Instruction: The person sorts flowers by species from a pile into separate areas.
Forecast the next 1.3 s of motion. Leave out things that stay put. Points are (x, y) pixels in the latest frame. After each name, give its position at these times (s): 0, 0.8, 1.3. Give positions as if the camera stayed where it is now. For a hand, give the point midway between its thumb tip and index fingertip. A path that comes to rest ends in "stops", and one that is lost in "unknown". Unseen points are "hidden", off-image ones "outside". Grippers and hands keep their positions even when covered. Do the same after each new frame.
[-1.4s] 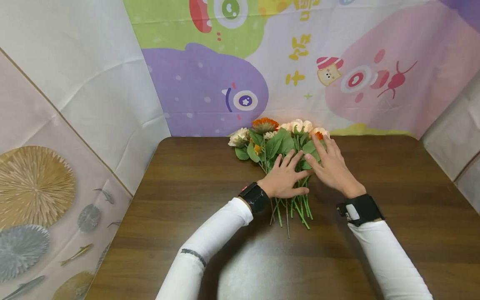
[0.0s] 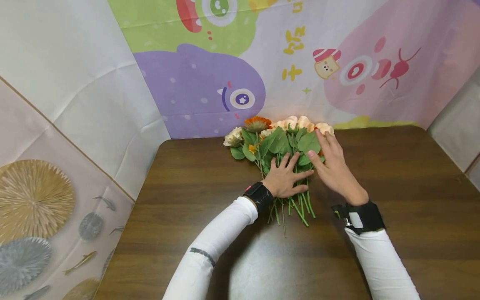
left hand: (304, 177) (299, 177) (289, 173)

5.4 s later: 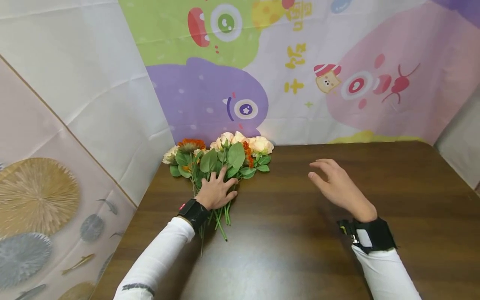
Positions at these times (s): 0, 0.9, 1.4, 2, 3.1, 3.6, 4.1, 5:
bunch of mixed flowers: (217, 163) (208, 164) stops
small peach rosebud: hidden hidden hidden hidden (209, 160) (209, 151) (238, 146) (278, 159)
left hand: (235, 185) (227, 184) (224, 185) (213, 174) (205, 184) (209, 178) (241, 174) (274, 192)

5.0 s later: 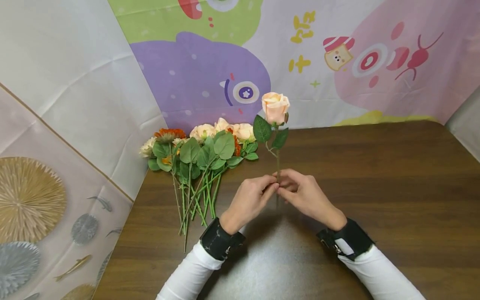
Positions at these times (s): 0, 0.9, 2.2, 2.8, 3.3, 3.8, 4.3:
small peach rosebud: (277, 150) (304, 138) hidden (412, 158) (406, 159) stops
left hand: (273, 183) (234, 162) (208, 174) (206, 173) (200, 178) (199, 171) (202, 164)
right hand: (271, 183) (291, 172) unknown

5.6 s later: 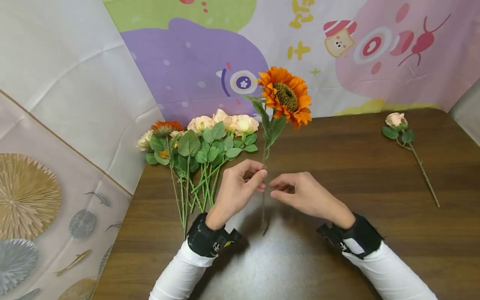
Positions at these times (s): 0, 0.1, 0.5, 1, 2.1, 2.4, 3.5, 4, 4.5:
orange sunflower: (268, 146) (268, 146) (268, 146) (295, 133) (342, 130) (317, 147) (310, 171) stops
left hand: (263, 171) (264, 172) (265, 171) (260, 167) (261, 167) (260, 167) (259, 169) (257, 169) (212, 162)
right hand: (267, 190) (265, 191) (266, 189) (287, 172) (331, 161) (315, 175) (313, 197) (309, 194) (310, 173)

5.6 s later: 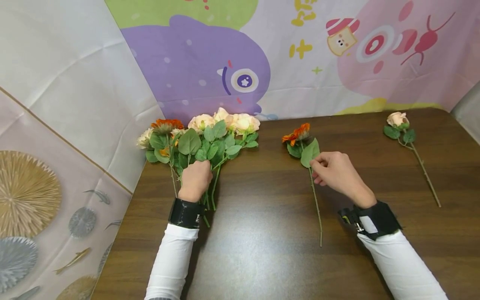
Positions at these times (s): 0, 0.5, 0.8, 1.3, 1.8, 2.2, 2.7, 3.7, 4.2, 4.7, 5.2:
large peach rose: (227, 151) (223, 143) (224, 131) (234, 113) (261, 118) (284, 122) (349, 94) hidden hidden (425, 152) (419, 152)
left hand: (207, 173) (207, 168) (211, 164) (229, 161) (262, 175) (275, 183) (271, 179) (271, 179) (271, 179) (260, 172) (217, 155)
right hand: (306, 165) (305, 166) (302, 167) (289, 170) (271, 175) (275, 172) (337, 143) unknown

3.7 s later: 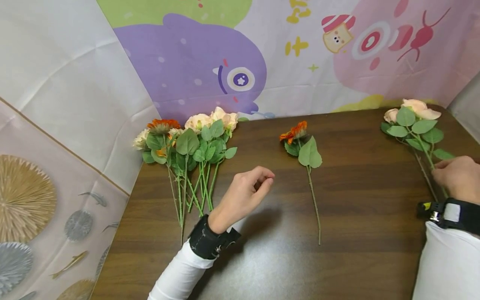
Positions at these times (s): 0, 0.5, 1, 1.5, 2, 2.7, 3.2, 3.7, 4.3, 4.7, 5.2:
large peach rose: hidden hidden hidden hidden (196, 152) (194, 151) (194, 144) (198, 132) (194, 123) (210, 115) (247, 127)
left hand: (268, 178) (268, 179) (257, 171) (214, 155) (201, 173) (198, 173) (196, 167) (201, 160) (208, 155) (228, 159) (259, 175)

